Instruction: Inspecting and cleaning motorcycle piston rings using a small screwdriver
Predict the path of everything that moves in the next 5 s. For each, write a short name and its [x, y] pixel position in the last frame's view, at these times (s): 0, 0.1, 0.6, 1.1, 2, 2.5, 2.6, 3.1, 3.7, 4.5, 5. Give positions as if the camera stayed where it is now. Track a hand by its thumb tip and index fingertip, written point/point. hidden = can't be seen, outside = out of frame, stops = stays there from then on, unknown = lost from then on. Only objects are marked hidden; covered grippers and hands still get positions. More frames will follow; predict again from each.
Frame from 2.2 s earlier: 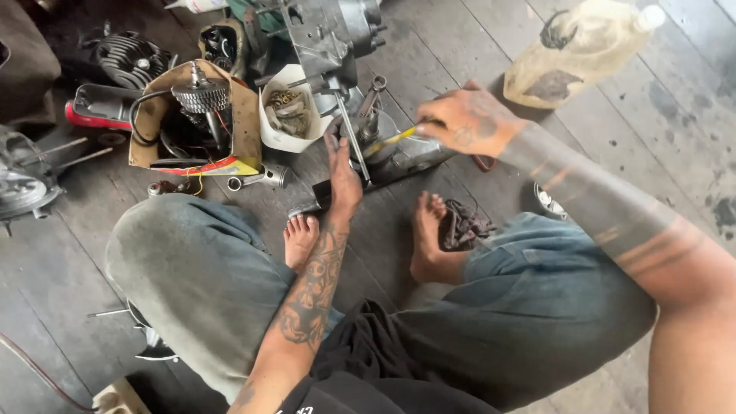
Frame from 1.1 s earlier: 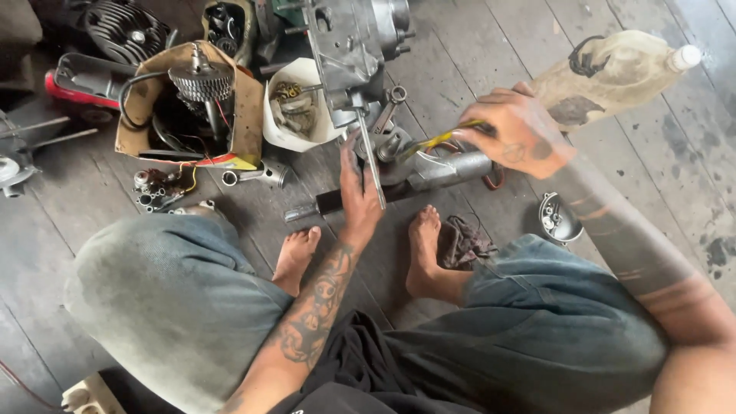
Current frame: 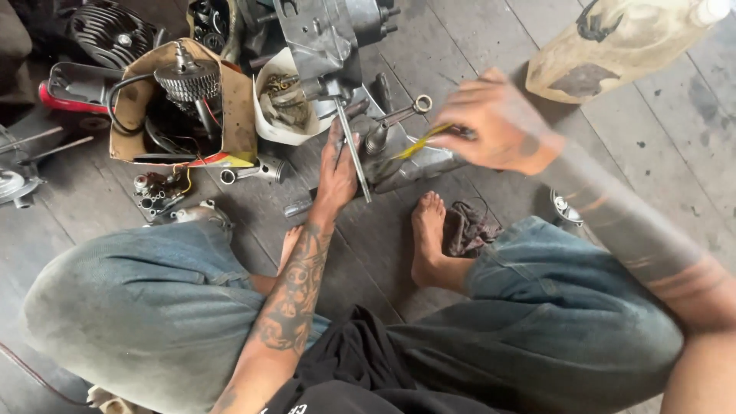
yellow-handled wire brush: [419, 144] [417, 131] [438, 123] [440, 120] [442, 92] [435, 97] [430, 105] [416, 102] [406, 111] [420, 119] [442, 111]
left hand: [357, 138]/[362, 105] [358, 137]/[359, 115] [352, 133]/[350, 123] [372, 152]/[355, 114] [369, 147]/[358, 116] [366, 147]/[358, 120] [367, 146]/[358, 118] [365, 144]/[361, 123] stops
right hand: [429, 142]/[438, 133] [436, 127]/[443, 117] [450, 120]/[462, 114] [451, 117]/[460, 113] [457, 106]/[467, 118] [446, 125]/[450, 121] [448, 119]/[454, 111] [442, 107]/[450, 107] [426, 121]/[437, 126] [450, 98]/[446, 114] [461, 104]/[466, 99]

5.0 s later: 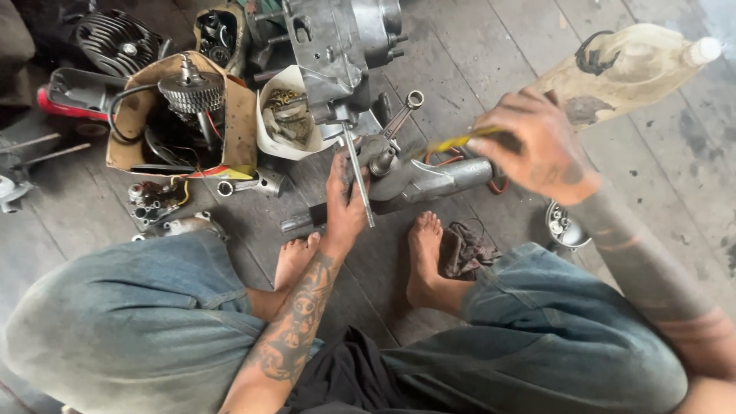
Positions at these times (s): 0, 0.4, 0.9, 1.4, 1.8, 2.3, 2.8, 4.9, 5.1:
yellow-handled wire brush: [449, 144] [429, 152] [426, 157] [444, 132] [475, 104] [426, 167] [495, 135] [471, 177] [464, 170]
left hand: [365, 170]/[365, 150] [361, 177]/[362, 153] [362, 170]/[363, 151] [362, 173]/[359, 142] stops
right hand: [468, 140]/[472, 133] [443, 154]/[458, 147] [443, 146]/[461, 152] [462, 139]/[477, 137] [494, 111]/[509, 112] [453, 180]/[448, 183] [515, 154]/[524, 159] [513, 174]/[518, 169] [500, 210]/[510, 205]

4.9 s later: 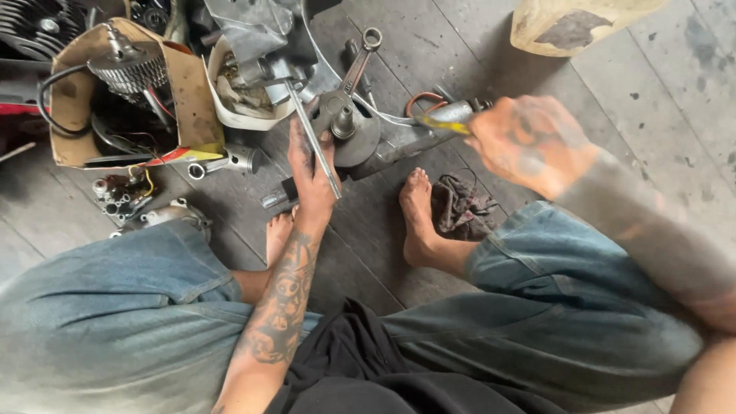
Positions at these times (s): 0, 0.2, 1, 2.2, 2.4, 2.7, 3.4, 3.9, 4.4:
yellow-handled wire brush: [449, 125] [440, 117] [396, 141] [360, 113] [335, 98] [351, 96] [343, 100] [407, 5] [386, 1]
crankshaft with connecting rod: [344, 127] [346, 122] [344, 122] [340, 118] [341, 124] [344, 118] [344, 122] [344, 124] [343, 110]
left hand: [329, 132]/[320, 101] [331, 130]/[321, 97] [329, 135]/[318, 99] [329, 132]/[315, 98] [328, 134]/[315, 102] [331, 134]/[316, 104] [335, 133]/[295, 100] [342, 142]/[314, 102] [370, 125]/[317, 94]
right hand: [494, 116]/[499, 109] [482, 158]/[493, 151] [442, 164]/[415, 119] [434, 130]/[388, 109] [404, 142]/[360, 93] [410, 119]/[365, 83] [393, 98]/[362, 85] [388, 33]/[406, 27] [366, 15]/[382, 15]

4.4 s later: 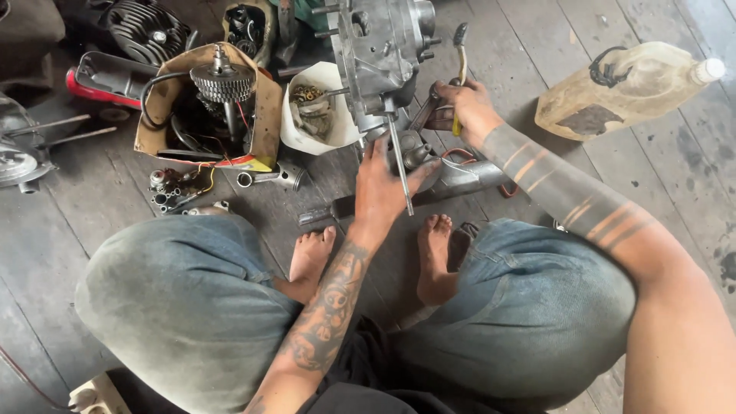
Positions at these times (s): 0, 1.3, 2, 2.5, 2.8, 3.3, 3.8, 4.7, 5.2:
yellow-handled wire brush: [461, 75] [566, 295] [421, 271] [416, 290] [413, 290] [428, 243] [417, 275] stops
crankshaft with connecting rod: [412, 149] [479, 308] [404, 272] [393, 280] [400, 279] [403, 276] [398, 288] stops
metal piston: [290, 176] [290, 176] [290, 176] [290, 176] [290, 176] [290, 176] [319, 175] [361, 198] [396, 208]
left hand: [438, 165]/[393, 133] [455, 320]/[473, 283] [397, 276]/[413, 263] [373, 282]/[400, 263] [374, 276]/[399, 257] [373, 276]/[391, 250] [314, 192]/[316, 163] [335, 211]/[343, 177] [353, 224]/[356, 169]
right hand: [440, 82]/[451, 84] [522, 304]/[533, 285] [418, 292]/[431, 275] [415, 317]/[423, 296] [423, 318]/[422, 298] [422, 260]/[429, 252] [443, 251]/[448, 236] [451, 244]/[457, 235] [447, 241]/[452, 243]

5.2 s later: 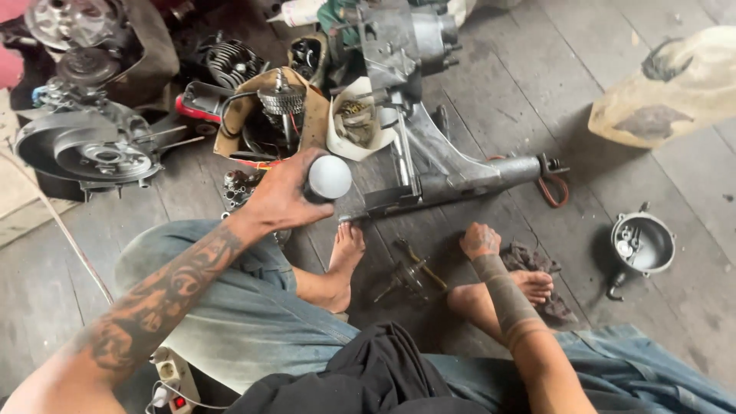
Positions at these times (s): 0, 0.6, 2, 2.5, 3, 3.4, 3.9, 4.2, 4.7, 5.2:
metal piston: [328, 179] [372, 113] [509, 91] [487, 125] [473, 162] [474, 160] [466, 152] [466, 144] [460, 112] [492, 90]
thin piston ring: hidden [461, 228] [515, 14] [504, 120] [476, 189] [474, 193] [434, 182] [431, 164] [420, 90] [457, 48]
left hand: [329, 209]/[331, 159] [369, 144]/[353, 67] [457, 109]/[499, 12] [476, 133]/[520, 78] [455, 161]/[500, 117] [450, 159]/[499, 115] [425, 138]/[495, 85] [414, 133]/[489, 63] [403, 51]/[474, 27] [415, 53]/[451, 35]
right hand: [468, 239]/[473, 240] [469, 227]/[476, 219] [587, 72]/[588, 9] [551, 133]/[545, 81] [534, 166]/[531, 136] [541, 164]/[534, 131] [524, 169]/[524, 135] [520, 164]/[519, 112] [388, 191]/[510, 52] [433, 131]/outside

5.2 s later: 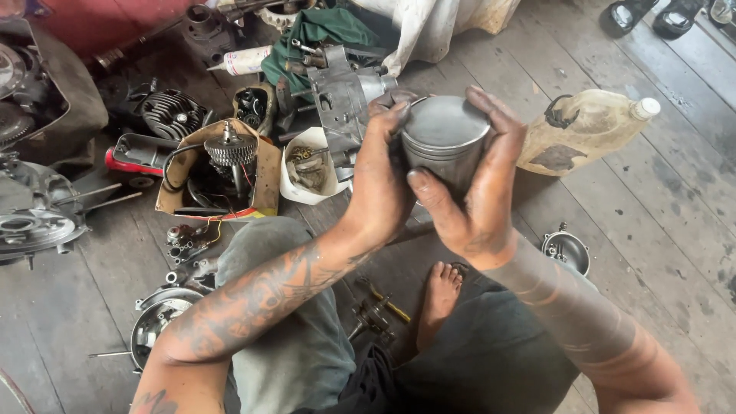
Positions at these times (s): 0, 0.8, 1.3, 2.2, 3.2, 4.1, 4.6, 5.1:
metal piston: [444, 146] [524, 164] [520, 164] [535, 146] [444, 153] [427, 162] [453, 158] [473, 159]
thin piston ring: [444, 125] [526, 142] [518, 151] [534, 124] [439, 141] [428, 152] [462, 154] [489, 156]
left hand: [395, 122]/[417, 110] [483, 202]/[492, 159] [468, 197]/[473, 164] [478, 180]/[481, 148] [435, 195]/[446, 98] [406, 191]/[434, 103] [436, 209]/[415, 105] [463, 190]/[455, 138]
right hand: [418, 175]/[477, 94] [520, 201]/[533, 99] [509, 208]/[528, 106] [519, 175]/[562, 81] [433, 195]/[487, 117] [446, 205]/[465, 134] [464, 208]/[484, 116] [463, 206]/[485, 110]

